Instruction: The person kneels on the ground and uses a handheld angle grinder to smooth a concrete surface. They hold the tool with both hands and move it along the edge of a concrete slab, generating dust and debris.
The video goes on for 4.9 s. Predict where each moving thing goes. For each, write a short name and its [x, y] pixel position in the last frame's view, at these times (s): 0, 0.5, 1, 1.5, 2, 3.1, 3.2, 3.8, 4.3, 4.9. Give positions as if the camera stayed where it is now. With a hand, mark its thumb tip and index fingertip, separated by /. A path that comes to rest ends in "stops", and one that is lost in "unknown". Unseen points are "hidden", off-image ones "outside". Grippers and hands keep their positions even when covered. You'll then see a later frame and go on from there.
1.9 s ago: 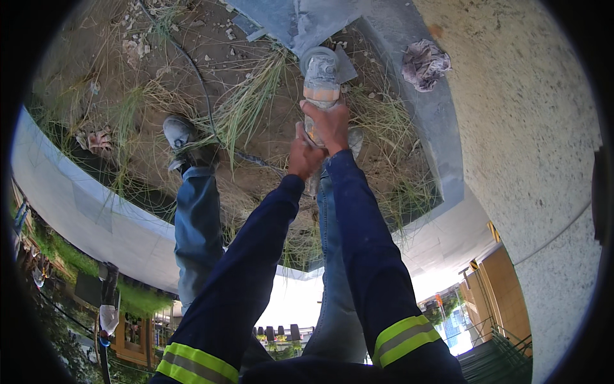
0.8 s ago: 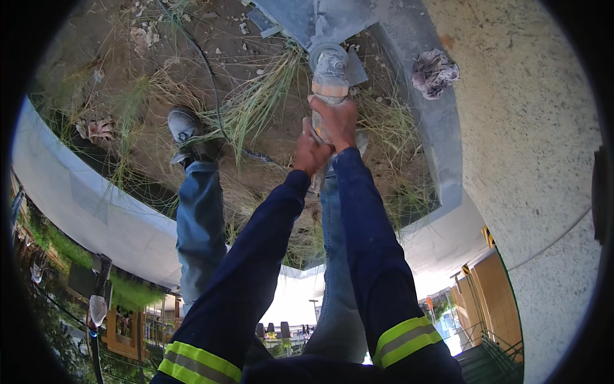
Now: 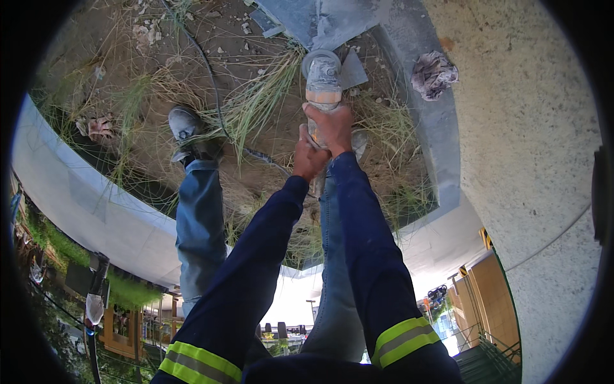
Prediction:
dusty orange angle grinder: [323, 103] [328, 103] [337, 116] [326, 97] [331, 101] [333, 102] [338, 104] [330, 96] stops
left hand: [337, 143]/[314, 123] [337, 144]/[313, 124] [340, 157]/[316, 137] [339, 141]/[311, 120] [341, 143]/[310, 121] [342, 143]/[316, 123] [344, 146]/[317, 123] [343, 138]/[319, 121] stops
right hand: [310, 104]/[319, 98] [311, 103]/[318, 98] [319, 115]/[326, 110] [313, 100]/[320, 96] [314, 103]/[322, 98] [317, 104]/[322, 100] [321, 103]/[326, 99] stops

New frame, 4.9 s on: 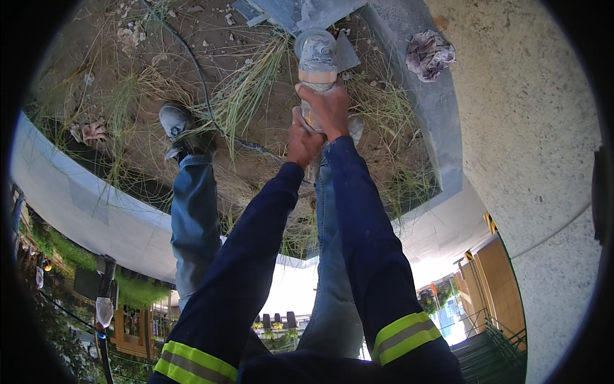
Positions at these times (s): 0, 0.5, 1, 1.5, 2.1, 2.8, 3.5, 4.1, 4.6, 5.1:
dusty orange angle grinder: [317, 84] [321, 81] [325, 84] [324, 87] [326, 82] [316, 76] [329, 69] [327, 71] [325, 81] [331, 65]
left hand: [335, 125]/[311, 108] [334, 124]/[310, 105] [333, 129]/[307, 106] [334, 130]/[308, 108] [333, 125]/[313, 106] [335, 116]/[311, 98] [336, 114]/[313, 98] [339, 116]/[310, 98] [341, 122]/[317, 104] [348, 107]/[322, 93]
right hand: [303, 87]/[312, 81] [305, 84]/[315, 78] [305, 85]/[315, 81] [305, 90]/[317, 84] [305, 84]/[316, 78] [303, 78]/[313, 72] [304, 72]/[314, 65] [307, 76]/[317, 69] [308, 83]/[319, 75] [313, 68]/[321, 62]

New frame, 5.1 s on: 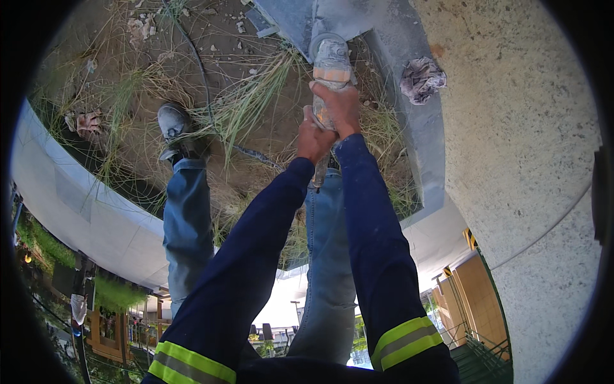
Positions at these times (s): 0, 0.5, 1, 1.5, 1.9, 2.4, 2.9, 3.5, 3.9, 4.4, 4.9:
dusty orange angle grinder: [331, 82] [333, 75] [325, 68] [339, 65] [327, 56] [337, 50] [343, 42] [328, 38] [323, 35] [334, 35] [333, 30]
left hand: [343, 124]/[319, 108] [345, 119]/[321, 101] [344, 112]/[319, 95] [346, 110]/[324, 92] [343, 103]/[322, 85] [342, 100]/[321, 81] [345, 93]/[325, 71] [339, 89]/[318, 69] [343, 86]/[316, 68] [350, 89]/[321, 69] [351, 83]/[322, 67]
right hand: [315, 83]/[322, 78] [315, 77]/[324, 72] [313, 70]/[321, 65] [320, 63]/[327, 60] [312, 59]/[319, 55] [316, 50]/[323, 49] [324, 39]/[330, 41] [310, 40]/[318, 39] [308, 37]/[317, 35] [317, 36]/[323, 36] [316, 34]/[323, 33]

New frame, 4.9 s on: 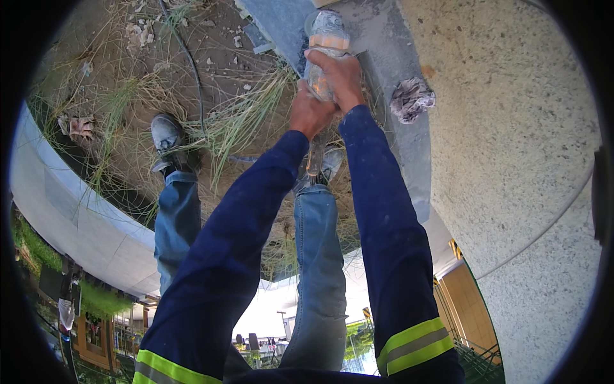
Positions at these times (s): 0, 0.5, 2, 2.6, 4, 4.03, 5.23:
dusty orange angle grinder: [327, 52] [325, 52] [324, 72] [331, 78] [341, 79] [339, 80] [336, 71]
left hand: [341, 105]/[314, 87] [338, 105]/[311, 88] [284, 247]/[284, 212] [281, 242]/[283, 210] [281, 246]/[282, 212] [281, 246]/[282, 212] [279, 241]/[282, 206]
right hand: [310, 56]/[317, 54] [307, 55]/[314, 51] [306, 65]/[313, 63] [316, 73]/[321, 69] [324, 73]/[331, 68] [323, 76]/[330, 70] [318, 67]/[326, 62]

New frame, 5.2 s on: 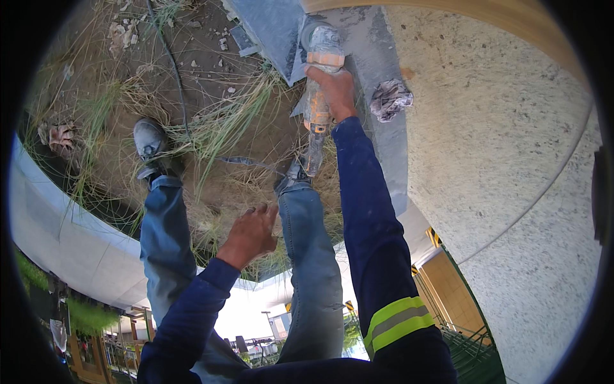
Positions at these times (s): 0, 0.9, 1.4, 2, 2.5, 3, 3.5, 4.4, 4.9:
dusty orange angle grinder: [323, 73] [333, 73] [334, 57] [329, 57] [334, 53] [333, 52] [332, 55] [336, 59] [332, 65]
left hand: [272, 241]/[272, 206] [307, 164]/[284, 134] [348, 108]/[320, 91] [347, 107]/[322, 90] [349, 103]/[326, 86] [351, 104]/[328, 88] [351, 105]/[329, 90] [354, 109]/[331, 93] [349, 114]/[325, 96]
right hand: [307, 69]/[313, 64] [317, 70]/[322, 62] [317, 56]/[322, 52] [312, 60]/[318, 54] [316, 54]/[321, 49] [316, 54]/[321, 51] [317, 57]/[322, 54] [319, 61]/[324, 57] [316, 66]/[320, 62]

